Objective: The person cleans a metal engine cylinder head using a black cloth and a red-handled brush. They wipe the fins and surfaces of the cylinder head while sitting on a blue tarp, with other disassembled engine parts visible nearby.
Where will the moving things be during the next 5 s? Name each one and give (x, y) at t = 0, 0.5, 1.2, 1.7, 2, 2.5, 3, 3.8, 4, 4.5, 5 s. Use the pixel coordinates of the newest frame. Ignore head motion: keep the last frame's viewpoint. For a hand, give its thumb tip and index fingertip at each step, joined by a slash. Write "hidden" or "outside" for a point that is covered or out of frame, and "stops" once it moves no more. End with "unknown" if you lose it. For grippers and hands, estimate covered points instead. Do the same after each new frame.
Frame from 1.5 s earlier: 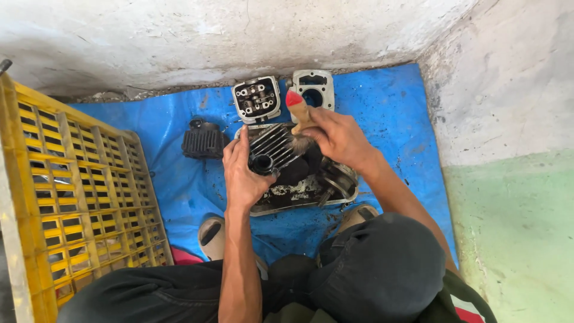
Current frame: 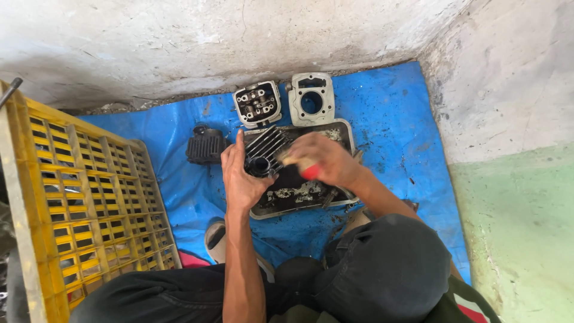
wooden brush with red-tipped handle: (299, 163) (328, 110) (330, 125) (330, 125) (337, 118) (336, 122) (343, 117) (271, 124) (258, 121) (276, 114) (261, 129)
left hand: (274, 178)/(239, 129) (274, 179)/(241, 132) (275, 177)/(257, 129) (285, 168)/(265, 128) (277, 171)/(255, 131) (281, 173)/(252, 139) (265, 182)/(246, 141) (259, 182)/(243, 139) stops
right hand: (302, 171)/(297, 155) (320, 120)/(319, 109) (333, 122)/(327, 117) (332, 122)/(327, 114) (341, 116)/(334, 109) (344, 116)/(334, 111) (346, 117)/(342, 107) (275, 147)/(263, 124) (262, 139)/(257, 113) (281, 139)/(277, 118) (263, 145)/(259, 125)

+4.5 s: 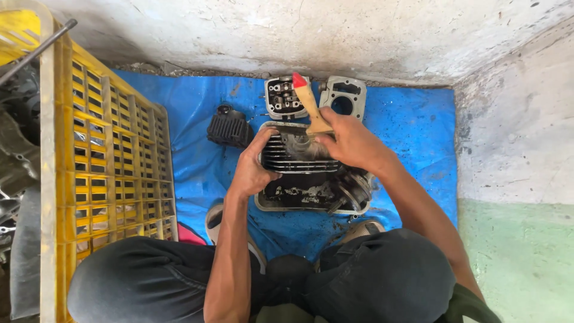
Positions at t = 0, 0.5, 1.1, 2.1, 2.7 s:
wooden brush with red-tipped handle: (313, 115) (298, 126) (308, 120) (316, 145) (343, 141)
right hand: (313, 140)/(313, 119) (297, 142)/(297, 121) (309, 147)/(305, 132) (325, 156)/(320, 137) (345, 161)/(337, 151)

